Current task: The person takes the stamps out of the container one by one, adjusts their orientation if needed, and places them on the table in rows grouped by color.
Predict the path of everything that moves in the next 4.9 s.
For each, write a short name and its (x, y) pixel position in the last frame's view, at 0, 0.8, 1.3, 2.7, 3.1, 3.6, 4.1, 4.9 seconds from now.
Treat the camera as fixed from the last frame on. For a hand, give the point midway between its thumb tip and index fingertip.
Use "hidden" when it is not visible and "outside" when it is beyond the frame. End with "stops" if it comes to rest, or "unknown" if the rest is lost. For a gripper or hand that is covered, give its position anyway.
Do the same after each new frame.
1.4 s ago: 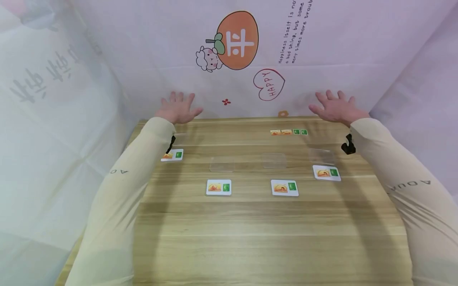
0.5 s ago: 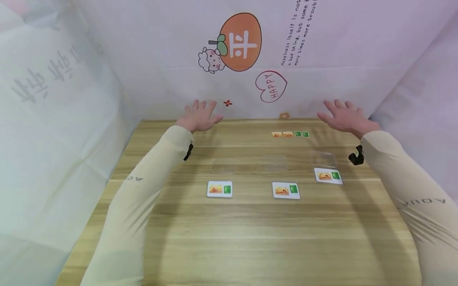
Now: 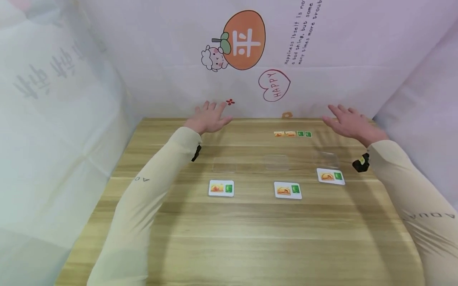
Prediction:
left hand: (233, 110) (252, 118) (263, 124) (299, 147) (305, 154) (316, 163) (320, 169) (322, 174)
right hand: (331, 110) (335, 121) (337, 125) (334, 144) (335, 151) (334, 158) (333, 167) (331, 174)

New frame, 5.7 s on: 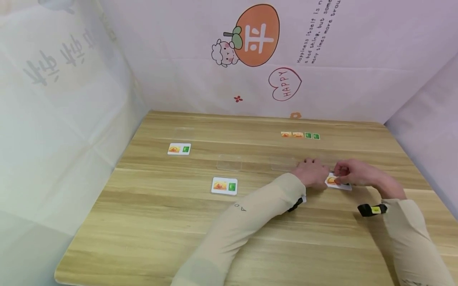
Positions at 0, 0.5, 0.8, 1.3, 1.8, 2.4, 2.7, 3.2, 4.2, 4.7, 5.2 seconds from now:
orange picture stamp: (333, 181) (334, 181) (334, 181) (333, 180) (333, 177) (335, 174) (334, 172) (328, 167) (310, 156) (301, 152) (293, 148)
left hand: (330, 179) (331, 179) (330, 179) (332, 178) (331, 178) (330, 178) (329, 173) (320, 168) (305, 167) (298, 163) (290, 159)
right hand: (340, 179) (340, 179) (341, 178) (343, 177) (344, 177) (346, 173) (345, 171) (338, 166) (318, 153) (309, 149) (301, 145)

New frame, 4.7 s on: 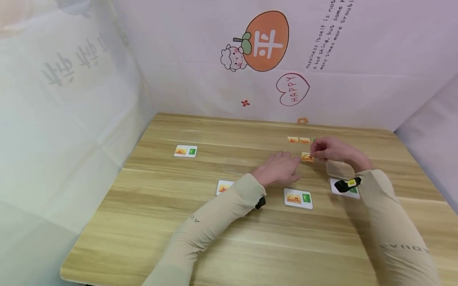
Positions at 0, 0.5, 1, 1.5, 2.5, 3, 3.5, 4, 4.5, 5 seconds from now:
orange picture stamp: (308, 157) (300, 153) (294, 149) (286, 145) (282, 140) stops
left hand: (305, 169) (297, 164) (289, 164) (282, 166) (274, 171) (274, 172) (275, 174) (273, 172) (275, 169) (277, 165)
right hand: (316, 155) (308, 150) (302, 147) (294, 143) (290, 137) (289, 136) (289, 137) (290, 136) stops

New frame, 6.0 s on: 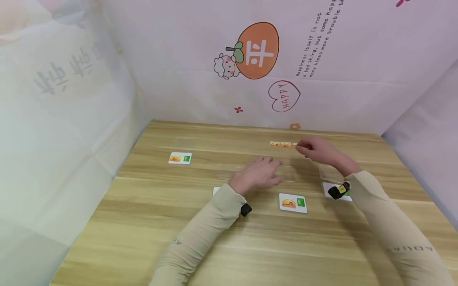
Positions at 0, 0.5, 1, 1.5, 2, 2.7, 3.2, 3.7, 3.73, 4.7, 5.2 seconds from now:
left hand: (287, 171) (297, 173) (305, 177) (312, 180) (328, 183) (342, 182) (343, 189) (340, 196) (340, 196) (335, 196) (335, 194)
right hand: (301, 149) (306, 154) (316, 158) (323, 161) (331, 167) (338, 171) (340, 179) (342, 182) (342, 182) (349, 188) (349, 190)

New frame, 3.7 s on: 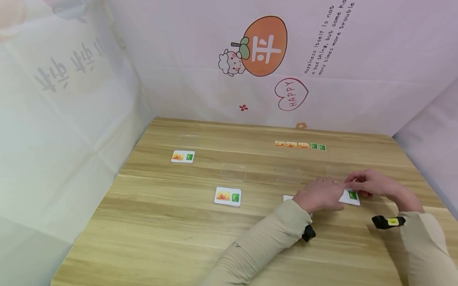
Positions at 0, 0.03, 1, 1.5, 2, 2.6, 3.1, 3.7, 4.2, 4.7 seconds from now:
right hand: (350, 185) (351, 185) (358, 192) (358, 194) (357, 194) (357, 194) (357, 194) (358, 192) (358, 191) (358, 187)

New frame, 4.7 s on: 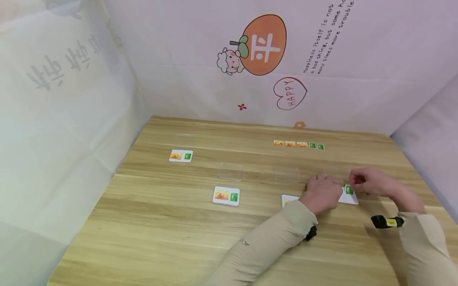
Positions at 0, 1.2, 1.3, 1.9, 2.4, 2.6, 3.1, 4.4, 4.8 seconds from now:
small green stamp: (349, 189) (345, 172) (344, 171) (340, 165) (338, 161) (336, 159) (333, 158) (330, 151) (329, 149)
right hand: (356, 187) (353, 170) (352, 168) (347, 162) (345, 159) (343, 157) (340, 155) (336, 149) (335, 147)

